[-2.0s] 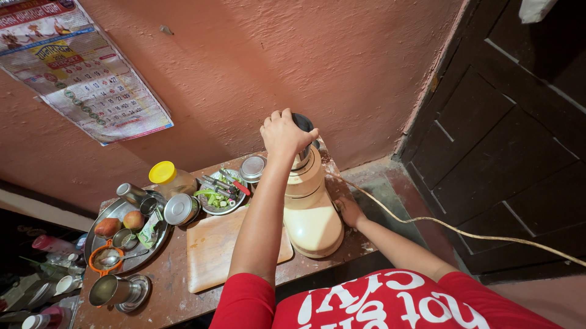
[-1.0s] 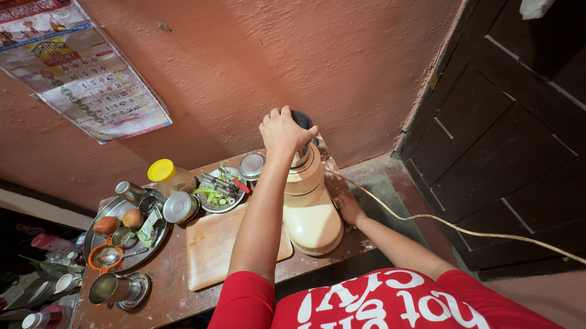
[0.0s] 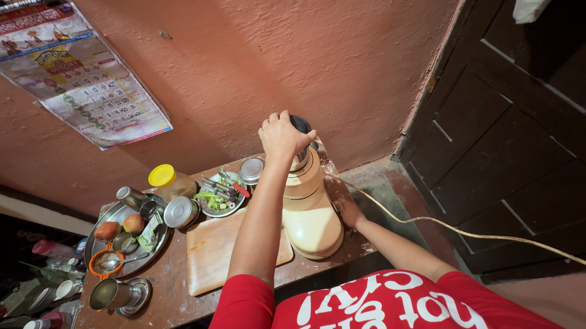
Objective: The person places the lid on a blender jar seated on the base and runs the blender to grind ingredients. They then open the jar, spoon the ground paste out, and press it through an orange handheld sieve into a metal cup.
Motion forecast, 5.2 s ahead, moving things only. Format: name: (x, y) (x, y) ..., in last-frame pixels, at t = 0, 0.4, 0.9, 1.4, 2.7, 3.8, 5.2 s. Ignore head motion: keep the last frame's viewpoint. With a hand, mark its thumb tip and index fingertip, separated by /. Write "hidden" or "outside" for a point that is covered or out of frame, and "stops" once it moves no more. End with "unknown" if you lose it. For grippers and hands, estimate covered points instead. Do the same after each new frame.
right hand: (334, 200)/(331, 200) (333, 199)/(332, 199) (333, 200)/(331, 200) (339, 204)/(328, 193) (341, 211)/(338, 206) (340, 210)/(338, 212) (347, 209)/(334, 203)

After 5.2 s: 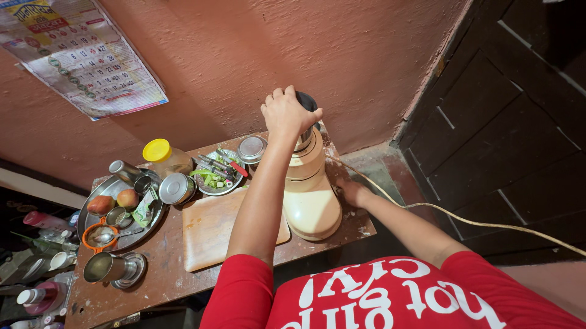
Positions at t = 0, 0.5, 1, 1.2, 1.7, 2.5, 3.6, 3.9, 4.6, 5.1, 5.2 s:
steel blender jar: (304, 137) (304, 137) (304, 137) (304, 137) (304, 137) (292, 139) (167, 236) (179, 239) (183, 239) (187, 237) (188, 237)
black blender jar lid: (303, 104) (304, 103) (304, 104) (304, 104) (298, 107) (285, 118) (169, 228) (180, 233) stops
left hand: (320, 114)/(290, 92) (320, 113)/(291, 93) (320, 113)/(290, 92) (321, 112)/(291, 90) (292, 89)/(276, 74) (268, 134)/(262, 114) (190, 244)/(156, 220) (197, 248)/(167, 226) (205, 247)/(173, 228) stops
right hand: (347, 186)/(334, 180) (348, 187)/(335, 178) (348, 188)/(335, 180) (347, 188)/(334, 180) (334, 167)/(339, 153) (301, 145)/(282, 101) (189, 245)/(190, 198) (207, 245)/(199, 208) (202, 255)/(186, 227) (202, 250)/(189, 227) (202, 250)/(189, 228)

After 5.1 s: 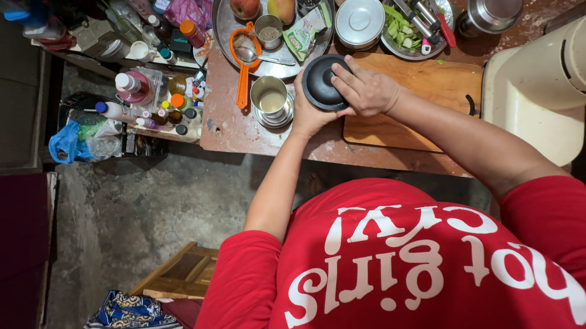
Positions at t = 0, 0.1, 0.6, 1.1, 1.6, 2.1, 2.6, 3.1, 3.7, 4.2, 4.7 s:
black blender jar lid: (329, 81) (331, 82) (328, 78) (388, 55) (384, 93) (383, 91) (374, 95) (374, 95) (374, 95) (374, 95) (394, 86)
metal spoon: (262, 58) (262, 58) (262, 58) (262, 58) (262, 58) (262, 58) (262, 58) (232, 55) (241, 35) (412, 65) (435, 61)
left hand: (347, 110)/(305, 68) (347, 110)/(306, 68) (344, 110)/(305, 70) (345, 115)/(305, 70) (335, 119)/(298, 99) (323, 121)/(302, 108) (259, 80)/(249, 70) (222, 73)/(216, 67) (212, 61)/(203, 54) (339, 119)/(340, 108) (384, 90)/(365, 86)
right hand: (339, 112)/(337, 76) (338, 112)/(337, 77) (335, 94)/(339, 62) (427, 46)/(407, 55) (411, 75)/(398, 83) (411, 72)/(403, 90) (383, 42)/(383, 43) (269, 71)/(270, 64) (283, 47)/(286, 41) (412, 89)/(416, 91) (415, 81)/(419, 83)

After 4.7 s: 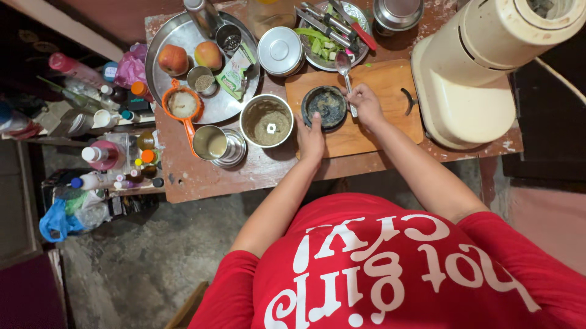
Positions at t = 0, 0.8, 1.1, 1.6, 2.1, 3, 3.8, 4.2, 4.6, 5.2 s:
black blender jar lid: (324, 108) (336, 115) (346, 113) (345, 116) (324, 110) (154, 178) (141, 171) (145, 146) (159, 135) (194, 123)
metal spoon: (347, 81) (369, 94) (356, 104) (364, 110) (341, 128) (234, 117) (183, 108) (164, 131) (187, 143) (210, 101)
left hand: (316, 114)/(301, 112) (302, 107)/(335, 94) (314, 102)/(347, 90) (334, 106)/(344, 91) (312, 112)/(313, 84) (122, 196)/(138, 162) (117, 183)/(131, 156) (116, 156)/(141, 125) (128, 140)/(154, 109) (164, 124)/(189, 98)
right hand: (348, 94)/(351, 95) (403, 100)/(397, 90) (388, 101)/(357, 97) (395, 120)/(381, 106) (361, 141)/(340, 132) (248, 123)/(232, 118) (198, 108)/(185, 102) (188, 135)/(175, 126) (220, 142)/(187, 138) (247, 108)/(217, 103)

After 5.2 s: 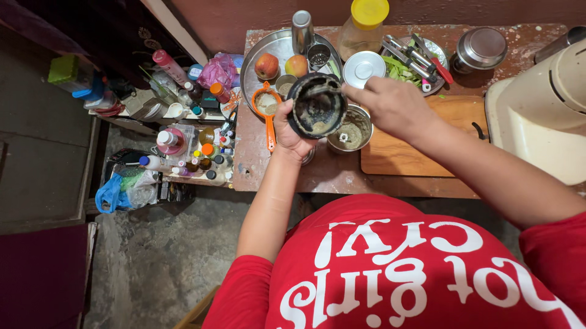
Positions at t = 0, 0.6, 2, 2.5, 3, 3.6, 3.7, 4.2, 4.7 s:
black blender jar lid: (317, 105) (316, 103) (239, 132) (249, 111) (262, 105) (266, 105) (260, 100) (253, 99) (256, 103)
metal spoon: (335, 90) (335, 106) (275, 108) (282, 98) (271, 126) (269, 86) (272, 86) (278, 92) (280, 113)
left hand: (289, 101)/(313, 84) (304, 102)/(312, 71) (212, 137)/(228, 117) (218, 113)/(240, 93) (227, 99)/(258, 86) (245, 92)/(265, 83) (245, 91)/(260, 79) (220, 92)/(250, 78) (231, 90)/(256, 81)
right hand: (370, 101)/(347, 91) (358, 118)/(349, 104) (288, 114)/(282, 105) (306, 100)/(297, 96) (291, 145)/(286, 132) (296, 107)/(281, 92) (294, 112)/(285, 96) (304, 113)/(281, 96) (303, 131)/(291, 117)

